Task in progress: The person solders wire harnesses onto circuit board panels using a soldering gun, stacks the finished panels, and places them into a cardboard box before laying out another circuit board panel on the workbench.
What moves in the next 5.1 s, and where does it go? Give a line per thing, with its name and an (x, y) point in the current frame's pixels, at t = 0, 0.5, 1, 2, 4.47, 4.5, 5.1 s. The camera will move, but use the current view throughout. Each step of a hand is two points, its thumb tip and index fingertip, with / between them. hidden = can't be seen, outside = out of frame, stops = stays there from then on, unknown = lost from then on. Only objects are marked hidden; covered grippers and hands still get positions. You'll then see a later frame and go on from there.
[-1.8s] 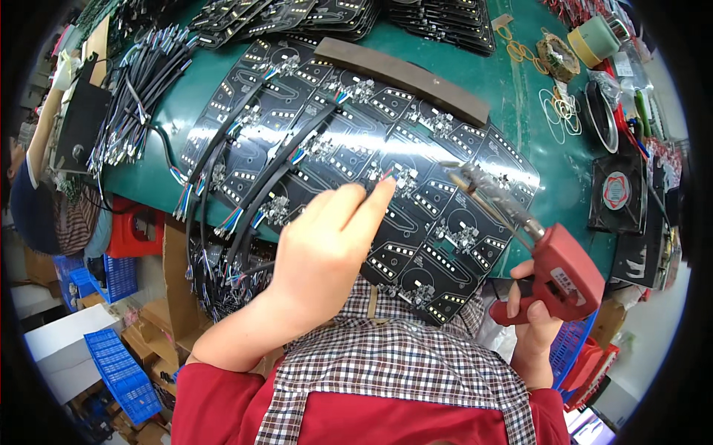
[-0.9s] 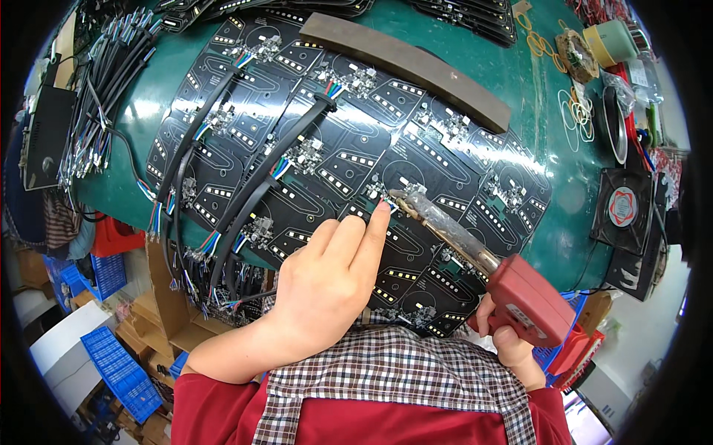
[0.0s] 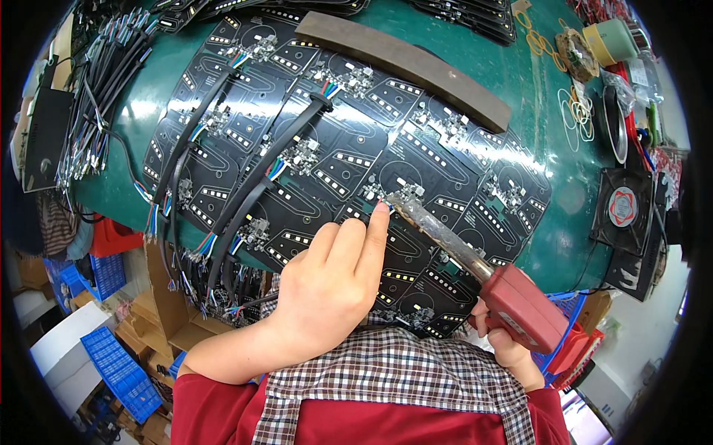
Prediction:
red soldering gun: (513, 296) (516, 305) (506, 308) (511, 317) (579, 266) (574, 268) (577, 311)
black wire harness: hidden hidden hidden hidden (445, 351) (444, 351) (420, 391)
left hand: (356, 257)/(378, 207) (356, 255)/(377, 209) (360, 255)/(380, 211) (361, 255)/(381, 212) (439, 367)/(475, 321) (445, 372)/(476, 318) (468, 351)/(476, 341)
right hand: (470, 326)/(475, 302) (474, 332)/(494, 289) (460, 351)/(497, 286) (476, 352)/(491, 295) (505, 306)/(550, 261) (500, 308)/(544, 261) (501, 352)/(585, 266)

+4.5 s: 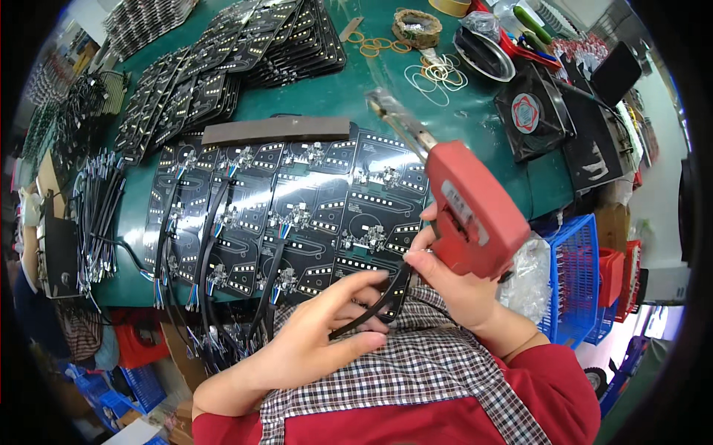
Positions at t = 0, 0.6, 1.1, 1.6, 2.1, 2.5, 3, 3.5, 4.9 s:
red soldering gun: (465, 194) (458, 222) (437, 199) (455, 205) (432, 198) (443, 195) (505, 144) (443, 115) (442, 165)
black wire harness: (368, 315) (342, 348) (350, 337) (341, 344) (336, 337) (353, 325) (176, 309) (262, 234) (269, 239)
left hand: (381, 335)/(386, 279) (360, 299)/(376, 292) (378, 305)/(378, 290) (386, 326)/(391, 314) (362, 301)/(368, 290) (380, 298)/(385, 290) (190, 275)/(180, 249) (284, 202)/(286, 163) (292, 212)/(293, 171)
right hand: (409, 263)/(428, 206) (400, 292)/(440, 182) (391, 283)/(429, 179) (402, 302)/(414, 224) (391, 284)/(414, 192) (402, 273)/(425, 205) (477, 204)/(491, 140) (442, 154)/(430, 118) (430, 212)/(427, 165)

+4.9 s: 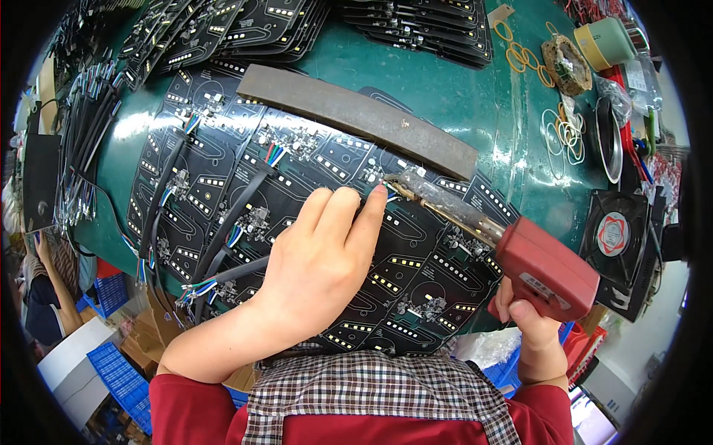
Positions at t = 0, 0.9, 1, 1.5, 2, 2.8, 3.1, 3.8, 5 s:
red soldering gun: (535, 260) (532, 272) (542, 266) (544, 271) (543, 273) (531, 276) (546, 276) (522, 288) (508, 316)
black wire harness: (312, 273) (319, 278) (319, 278) (321, 274) (323, 270) (326, 265) (325, 264) (320, 265) (288, 298)
left hand: (351, 239)/(374, 189) (355, 240)/(372, 191) (356, 239)/(371, 192) (361, 242)/(379, 198) (367, 236)/(386, 194) (371, 226)/(381, 196) (372, 229)/(381, 199) (369, 235)/(382, 193) (87, 158)/(82, 156)
right hand: (505, 314)/(515, 237) (494, 321)/(513, 244) (513, 320)/(520, 241) (521, 323)/(524, 241) (513, 325)/(521, 244) (494, 322)/(515, 247) (509, 327)/(510, 269) (488, 321)/(491, 280) (471, 336)/(506, 295)

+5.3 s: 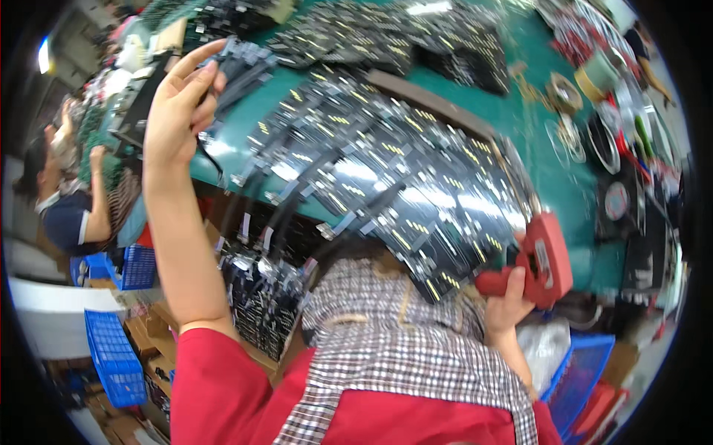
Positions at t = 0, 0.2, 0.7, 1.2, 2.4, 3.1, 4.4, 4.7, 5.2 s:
red soldering gun: (544, 254) (557, 282) (549, 311) (572, 273) (521, 347) (513, 343) (513, 350) (511, 350) (521, 358)
black wire harness: (198, 128) (381, 271) (366, 291) (390, 282) (376, 294) (373, 294) (376, 301) stops
left hand: (211, 65)/(225, 48) (416, 277)/(435, 253) (391, 288)/(417, 266) (426, 290)/(449, 275) (413, 290)/(423, 272) (410, 290)/(419, 273) (408, 296)/(425, 273) (408, 297)/(425, 274) (416, 293)/(427, 276)
right hand: (518, 270)/(531, 239) (539, 308)/(531, 272) (508, 325)/(525, 299) (547, 282)/(561, 257) (490, 375)/(505, 329) (481, 374)/(506, 324) (483, 375)/(508, 330) (478, 375)/(505, 333) (480, 377)/(496, 352)

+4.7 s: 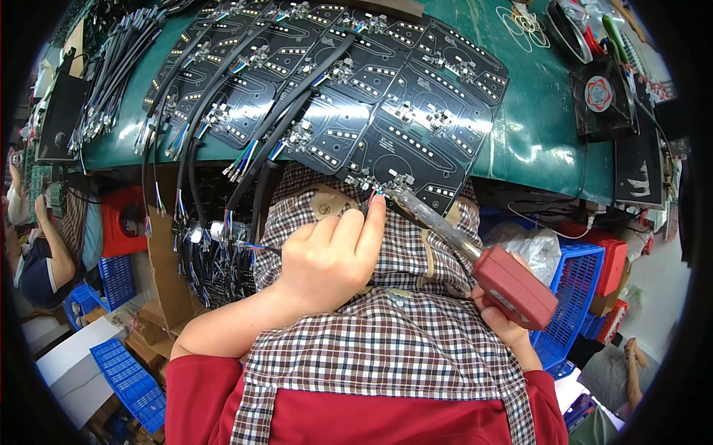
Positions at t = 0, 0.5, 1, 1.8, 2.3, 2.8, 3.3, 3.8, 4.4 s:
red soldering gun: (505, 278) (519, 286) (523, 282) (505, 289) (523, 184) (474, 175) (565, 190) (531, 241) (520, 234)
black wire harness: (319, 247) (320, 248) (329, 246) (336, 241) (313, 258) (267, 195) stops
black wire harness: hidden hidden hidden hidden hidden hidden (115, 59) (319, 198) (324, 203)
left hand: (357, 232)/(372, 199) (365, 226)/(374, 201) (376, 220)/(385, 203) (373, 222)/(388, 204) (369, 225)/(379, 201) (149, 44)/(146, 35) (124, 17)/outside (354, 168)/(383, 126) (356, 176)/(382, 129)
right hand: (470, 313)/(493, 257) (474, 316)/(486, 281) (495, 317)/(495, 270) (469, 316)/(486, 278) (484, 204)/(495, 157) (441, 206)/(452, 157) (546, 221)/(536, 171) (487, 289)/(517, 211) (491, 278)/(504, 217)

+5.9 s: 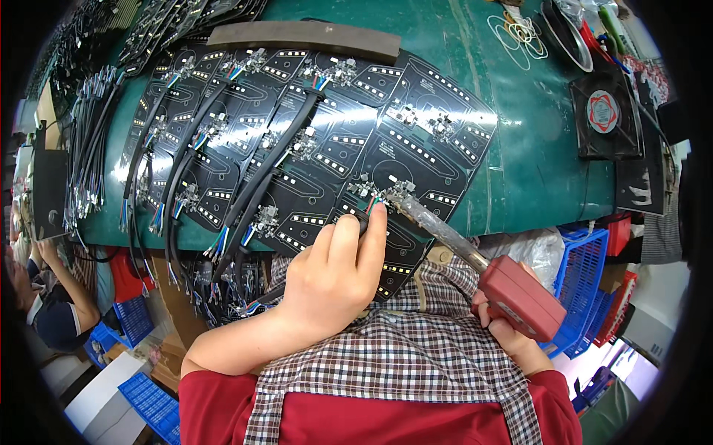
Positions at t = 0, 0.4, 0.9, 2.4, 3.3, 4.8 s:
red soldering gun: (510, 289) (506, 290) (506, 292) (561, 239) (548, 223) (543, 244)
black wire harness: hidden hidden hidden (50, 127) (339, 200) (347, 208)
right hand: (472, 320)/(475, 295) (476, 310)/(485, 289) (477, 318)/(486, 285) (545, 269)/(549, 224) (538, 262)/(521, 204) (507, 273)/(519, 231)

